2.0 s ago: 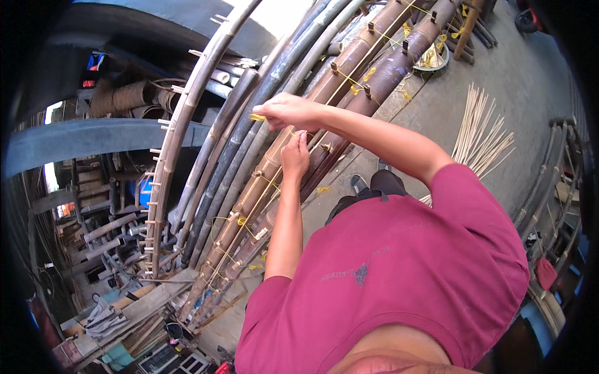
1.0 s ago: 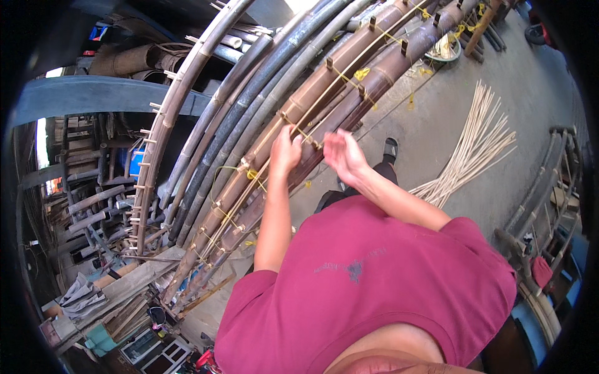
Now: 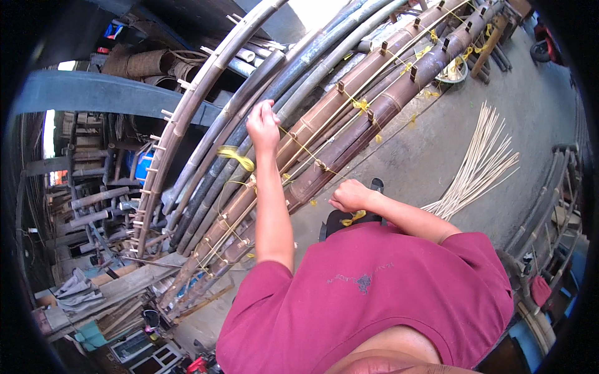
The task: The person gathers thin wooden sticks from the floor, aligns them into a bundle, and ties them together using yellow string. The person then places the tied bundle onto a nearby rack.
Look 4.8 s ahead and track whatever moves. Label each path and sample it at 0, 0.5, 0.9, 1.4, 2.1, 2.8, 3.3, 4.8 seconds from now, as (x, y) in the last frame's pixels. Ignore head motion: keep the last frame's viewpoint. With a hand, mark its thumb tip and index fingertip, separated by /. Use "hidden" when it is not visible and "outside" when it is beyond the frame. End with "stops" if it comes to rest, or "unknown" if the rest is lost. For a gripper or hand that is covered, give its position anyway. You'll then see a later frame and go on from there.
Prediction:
thin bamboo stick: (351, 101) (351, 101) (351, 101) (293, 158) (296, 157) (250, 218) (235, 228) (271, 199)
yellow string bundle: (354, 218) (335, 187) (335, 187) (335, 187) (335, 187) hidden hidden hidden
yellow string bundle: (236, 156) (262, 186) hidden hidden hidden hidden hidden hidden
yellow string bundle: hidden hidden (192, 177) (287, 180) hidden hidden hidden hidden
yellow string bundle: hidden hidden (301, 216) (154, 176) (300, 254) hidden hidden hidden
left hand: (271, 111)/(276, 111) (242, 172)/(238, 172) (205, 183)/(203, 183) (265, 192)/(265, 188) (246, 180)/(253, 177) (190, 253)/(190, 252) (209, 301)/(211, 300) (235, 222)/(239, 220)
right hand: (329, 205)/(341, 203) (334, 206)/(331, 195) (293, 232)/(291, 229) (206, 203)/(215, 207) (282, 247)/(293, 244) (256, 227)/(250, 221) (255, 211)/(256, 204) (250, 265)/(261, 262)

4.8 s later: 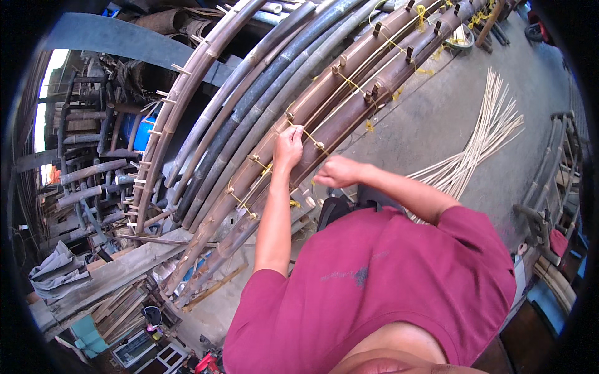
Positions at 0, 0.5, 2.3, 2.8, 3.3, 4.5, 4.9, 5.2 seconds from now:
thin bamboo stick: (360, 82) (345, 101) stops
yellow string bundle: hidden hidden (207, 129) (238, 206) (252, 174) (252, 166) (252, 166) (224, 118)
yellow string bundle: hidden hidden (191, 137) (205, 183) (270, 222) (206, 172) (288, 279) hidden
left hand: (298, 126)/(301, 127) (265, 107)/(264, 106) (238, 160)/(241, 159) (245, 212)/(255, 209) (251, 169)/(249, 150) (246, 203)/(246, 196) (246, 201)/(249, 198) (218, 163)/(225, 159)
right hand: (319, 180)/(330, 178) (318, 189)/(317, 183) (205, 148)/(205, 159) (211, 179)/(220, 177) (240, 207)/(248, 209) (190, 223)/(200, 225) (236, 239)/(251, 236) (265, 241)/(275, 238)

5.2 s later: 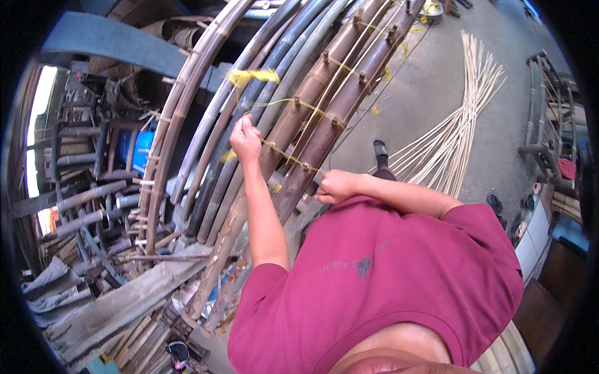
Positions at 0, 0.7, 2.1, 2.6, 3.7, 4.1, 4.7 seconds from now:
thin bamboo stick: hidden hidden hidden (468, 127) outside outside outside
left hand: (250, 123)/(256, 120) (289, 46)/(283, 48) (456, 49)/(453, 48) (419, 60)/(412, 63) outside (376, 3)/(373, 10) outside
right hand: (318, 201)/(328, 197) (394, 114)/(391, 115) (466, 109)/(463, 111) (470, 128)/(470, 130) outside outside outside

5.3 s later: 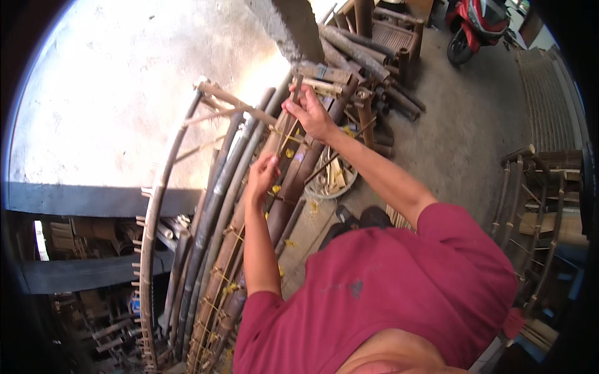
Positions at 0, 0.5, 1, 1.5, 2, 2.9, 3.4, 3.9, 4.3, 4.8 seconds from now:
thin bamboo stick: (241, 243) (240, 235) (250, 222) (246, 219) (250, 209) (259, 188) (239, 258) (239, 258) (239, 258) (235, 274)
yellow string bundle: hidden (334, 141) (262, 86) (374, 174) (352, 177) (360, 156) hidden hidden hidden hidden
yellow string bundle: hidden hidden hidden hidden hidden (280, 89) (267, 111) (250, 89) (253, 86) (359, 126)
yellow string bundle: hidden hidden hidden hidden hidden hidden (292, 95) (276, 72) hidden hidden
left hand: (276, 155)/(279, 156) (282, 151)/(280, 150) (290, 144)/(285, 145) (286, 142)/(288, 144) (265, 121)/(260, 126) (311, 101)/(311, 101) (277, 80)/(280, 81) (266, 99)/(269, 98) (268, 107)/(271, 105) (264, 193)/(261, 191)
right hand: (290, 102)/(291, 90) (323, 151)/(325, 159) (239, 143)/(238, 152) (315, 177)/(328, 176) (334, 147)/(336, 149) (284, 88)/(291, 92) (341, 106)/(354, 115) (276, 71)/(278, 78) (257, 98)/(264, 105) (296, 195)/(292, 204)

